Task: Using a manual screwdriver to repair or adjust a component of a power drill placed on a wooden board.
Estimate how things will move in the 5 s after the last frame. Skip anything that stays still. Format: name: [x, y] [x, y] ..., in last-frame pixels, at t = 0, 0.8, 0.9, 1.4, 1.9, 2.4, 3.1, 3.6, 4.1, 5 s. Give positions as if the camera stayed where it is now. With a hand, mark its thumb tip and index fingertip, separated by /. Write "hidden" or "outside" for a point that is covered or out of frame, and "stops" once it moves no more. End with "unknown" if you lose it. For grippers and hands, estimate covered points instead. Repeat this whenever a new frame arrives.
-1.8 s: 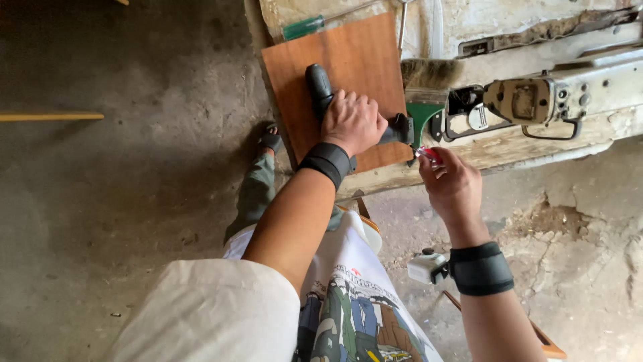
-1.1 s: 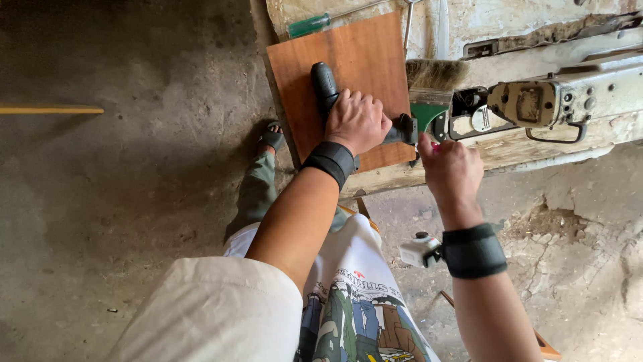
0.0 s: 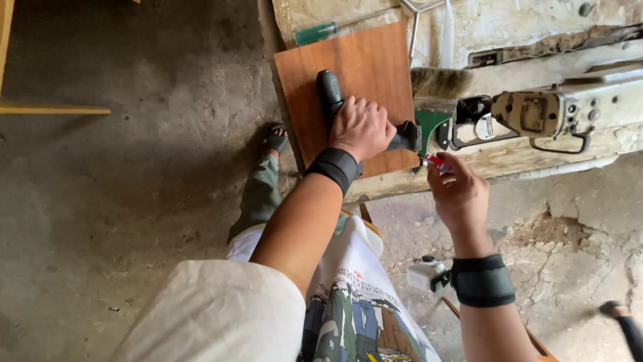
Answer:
red-handled screwdriver: [431, 161] [435, 158] [424, 157] [430, 158] [446, 182] [430, 173] [429, 172] [419, 171] [439, 159] [437, 144]
left hand: [388, 120]/[377, 122] [387, 121]/[376, 123] [387, 121]/[375, 124] [388, 120]/[377, 122] [403, 155]/[398, 131] [396, 161]/[400, 140] [398, 162]/[398, 142] [398, 162]/[398, 142] [405, 139]/[404, 119] [404, 141]/[403, 120]
right hand: [431, 166]/[438, 156] [424, 154]/[433, 161] [421, 155]/[428, 154] [439, 167]/[427, 152] [445, 185]/[452, 177] [429, 181]/[439, 168] [419, 164]/[431, 185] [430, 179]/[424, 167] [436, 166]/[444, 150] [432, 140]/[440, 147]

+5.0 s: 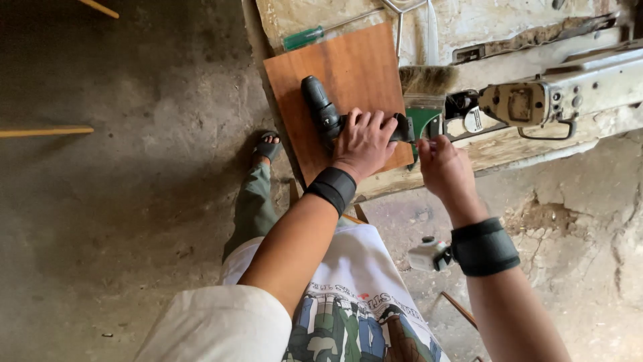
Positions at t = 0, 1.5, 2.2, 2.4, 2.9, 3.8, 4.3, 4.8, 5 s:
right hand: [423, 142]/[431, 148] [423, 138]/[437, 160] [428, 152]/[415, 140] [433, 151]/[433, 142] [422, 148]/[436, 146] [419, 142]/[435, 148] [430, 152]/[433, 141] [422, 145]/[435, 149] [420, 140]/[437, 157]

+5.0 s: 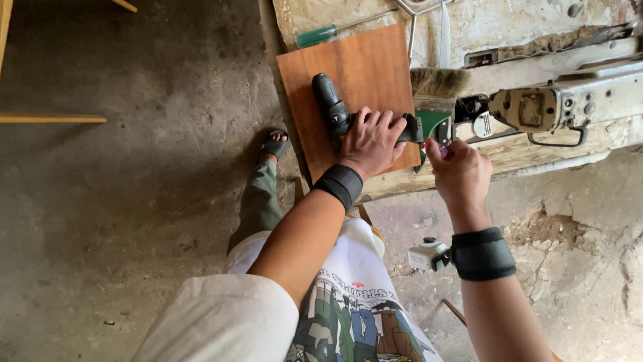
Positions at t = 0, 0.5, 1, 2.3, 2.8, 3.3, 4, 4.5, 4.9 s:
red-handled screwdriver: [438, 150] [424, 146] [437, 149] [444, 155] [433, 149] stops
right hand: [426, 142]/[443, 159] [434, 154]/[426, 145] [434, 152]/[444, 148] [439, 160]/[443, 151] [427, 151]/[441, 150] [425, 146]/[442, 150] [434, 151]/[444, 148] [422, 144]/[442, 161] [431, 140]/[443, 162]

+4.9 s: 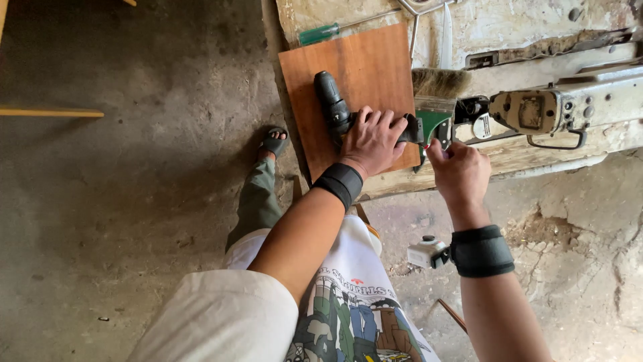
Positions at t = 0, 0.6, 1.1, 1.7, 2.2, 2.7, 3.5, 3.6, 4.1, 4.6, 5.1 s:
red-handled screwdriver: [438, 150] [434, 146] [441, 149] [437, 146] [424, 154] [451, 164] [440, 153] [438, 151] [435, 156] [447, 162] [440, 152]
right hand: [434, 140]/[445, 162] [421, 142]/[438, 150] [438, 155]/[441, 138] [428, 147]/[444, 150] [431, 161]/[426, 153] [445, 163]/[456, 156] [429, 145]/[440, 150] [427, 142]/[440, 152] [432, 162]/[429, 151] [437, 158]/[446, 151] [437, 152]/[441, 146]

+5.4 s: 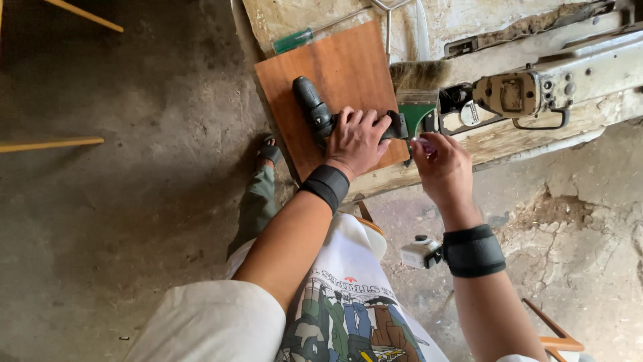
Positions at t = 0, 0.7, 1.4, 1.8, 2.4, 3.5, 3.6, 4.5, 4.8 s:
left hand: [386, 141]/[387, 119] [389, 141]/[385, 118] [420, 147]/[419, 133] stops
right hand: [414, 142]/[421, 139] [420, 149]/[413, 135] [424, 148]/[415, 141] [424, 144]/[430, 134] [420, 146]/[435, 144] [416, 148]/[437, 139] [419, 148]/[438, 146] [416, 148]/[430, 135] [424, 148]/[428, 140]

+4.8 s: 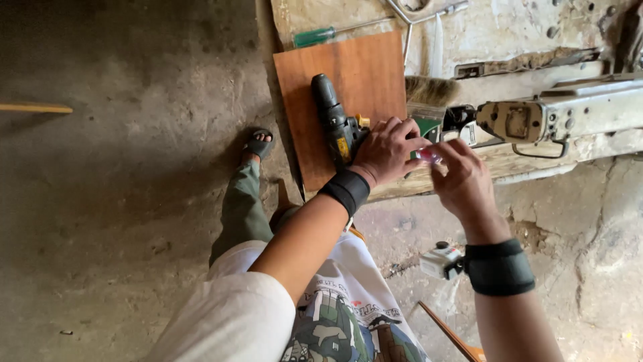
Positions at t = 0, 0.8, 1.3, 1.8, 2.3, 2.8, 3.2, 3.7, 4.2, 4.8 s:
black cordless power drill: [355, 133] [355, 133] [353, 131] [354, 131] [354, 132] [354, 132] [354, 132] [354, 130] [351, 131] [368, 155]
red-handled screwdriver: [426, 155] [429, 154] [422, 155] [431, 152] [430, 152] [429, 153] [430, 153] [420, 155] [421, 152] [449, 181]
right hand: [429, 160]/[432, 153] [425, 156]/[443, 147] [433, 162]/[423, 151] [430, 158]/[438, 152] [426, 154]/[438, 158] [429, 154]/[439, 159] [428, 153]/[440, 159] [424, 158]/[422, 153] [421, 155]/[428, 150] [452, 182]/[451, 176]

